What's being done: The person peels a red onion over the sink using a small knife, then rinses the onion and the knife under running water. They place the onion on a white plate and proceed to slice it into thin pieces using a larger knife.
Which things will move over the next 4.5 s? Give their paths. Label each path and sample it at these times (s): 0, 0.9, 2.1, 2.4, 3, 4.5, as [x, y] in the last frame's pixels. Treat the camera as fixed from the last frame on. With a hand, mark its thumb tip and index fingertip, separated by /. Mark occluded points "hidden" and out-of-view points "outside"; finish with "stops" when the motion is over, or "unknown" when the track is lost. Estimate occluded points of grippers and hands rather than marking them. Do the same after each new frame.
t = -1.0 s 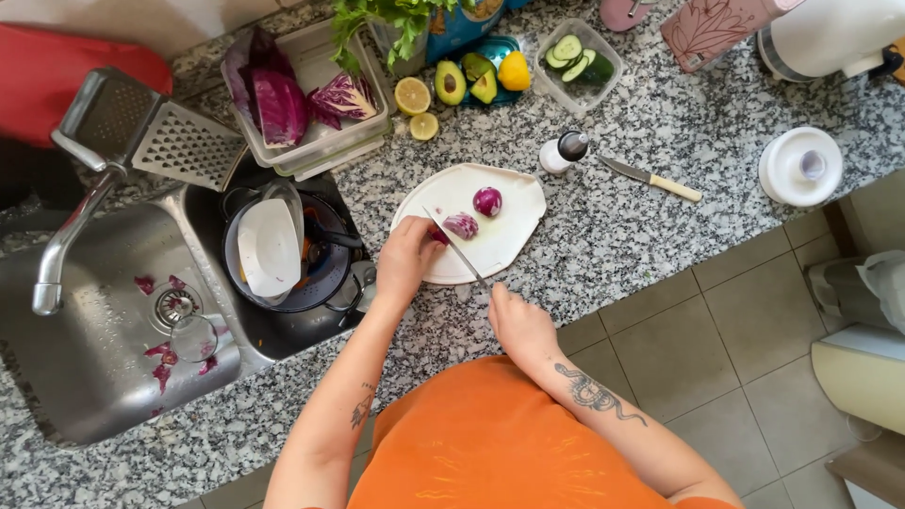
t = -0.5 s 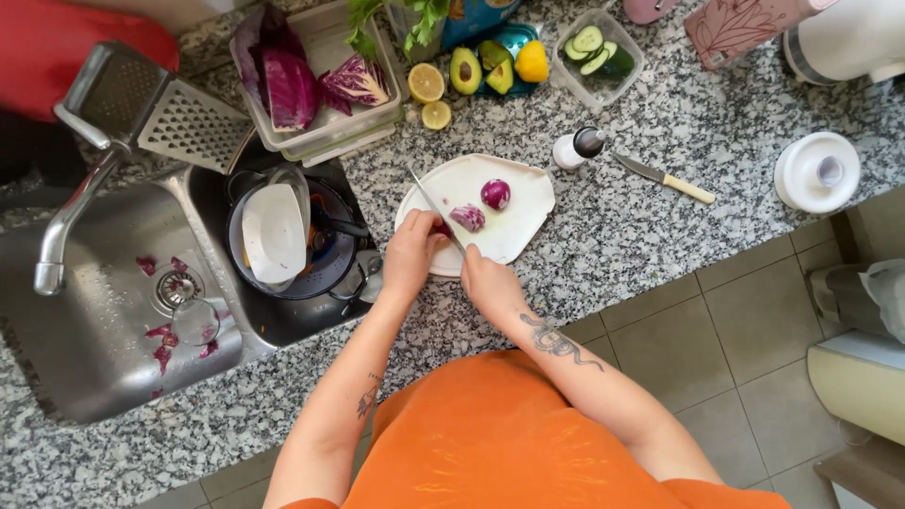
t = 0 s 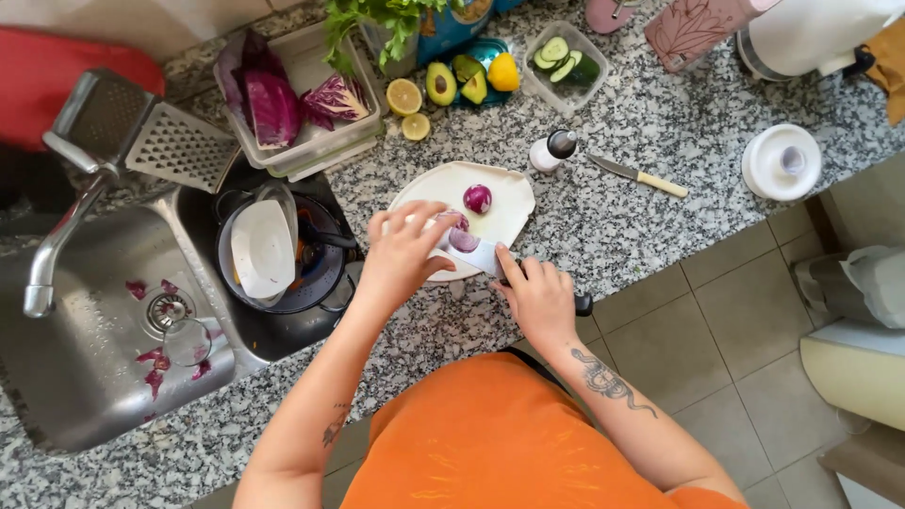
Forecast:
large black-handled knife: [498, 263] [565, 217] [460, 269] [454, 261] [468, 271] [537, 252]
red onion piece: [443, 240] [445, 234] [428, 236] [426, 237] [422, 239] [437, 232]
left hand: [452, 266]/[448, 217] [446, 237]/[449, 223] [433, 246]/[427, 234] [433, 246]/[426, 232] [428, 245]/[421, 235] [442, 237]/[438, 235]
right hand: [495, 286]/[501, 253] [561, 251]/[579, 221] [480, 304]/[486, 295] [471, 295]/[478, 289] [482, 295]/[487, 286] [537, 285]/[546, 274]

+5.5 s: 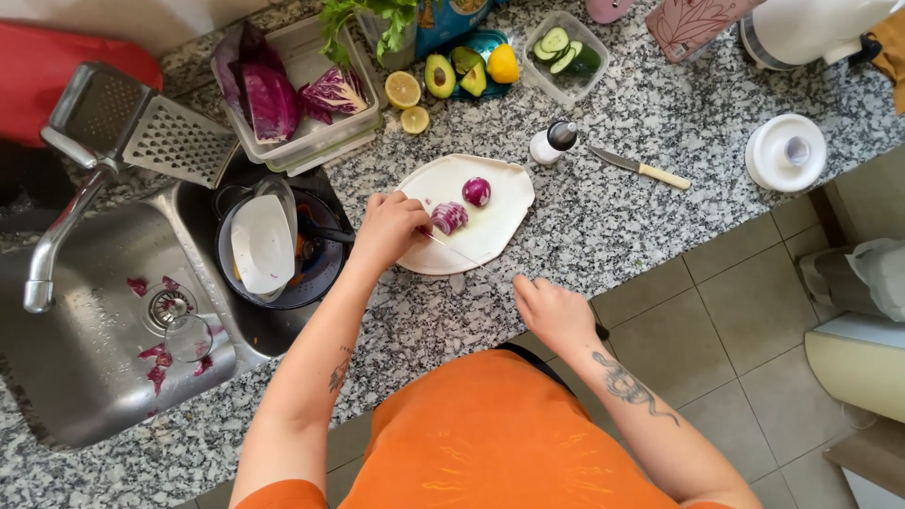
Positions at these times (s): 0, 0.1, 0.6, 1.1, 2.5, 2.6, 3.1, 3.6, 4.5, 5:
large black-handled knife: [498, 274] [488, 270] [482, 261] [470, 259] [465, 252] [466, 255] [478, 262] [485, 262] [505, 272] [561, 272]
red onion piece: [424, 229] [423, 230] [424, 229] [425, 229] [426, 229] [425, 231] [431, 232] [434, 223] [434, 218] [447, 223]
left hand: [424, 242]/[421, 232] [427, 242]/[422, 232] [427, 244]/[420, 233] [427, 244]/[419, 230] [429, 245]/[424, 230] [432, 243]/[424, 229] [439, 241]/[437, 233] [437, 231]/[434, 214] [428, 224]/[440, 198] [447, 235]/[461, 208]
right hand: [519, 294]/[521, 288] [512, 284]/[512, 279] [501, 277]/[502, 272] [486, 271]/[489, 269] [489, 270]/[484, 261] [488, 268]/[483, 258] [497, 280]/[497, 272] [493, 277]/[499, 274] [520, 290]/[527, 286] [572, 308]/[581, 307]

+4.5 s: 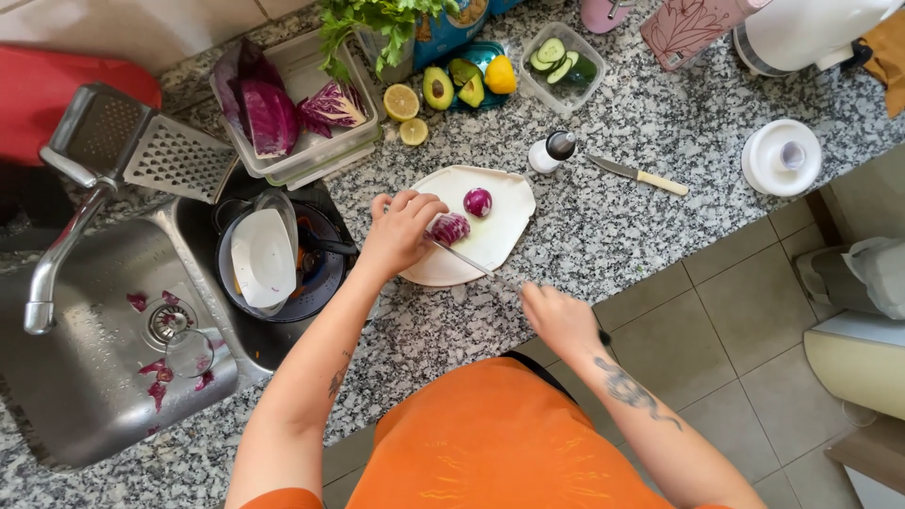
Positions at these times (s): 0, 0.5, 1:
large black-handled knife: [506, 283] [562, 282] [577, 246]
left hand: [428, 237]/[440, 211] [448, 247]/[461, 221] [451, 243]/[462, 223]
right hand: [521, 300]/[528, 297] [574, 318]/[583, 317] [579, 280]/[597, 258]

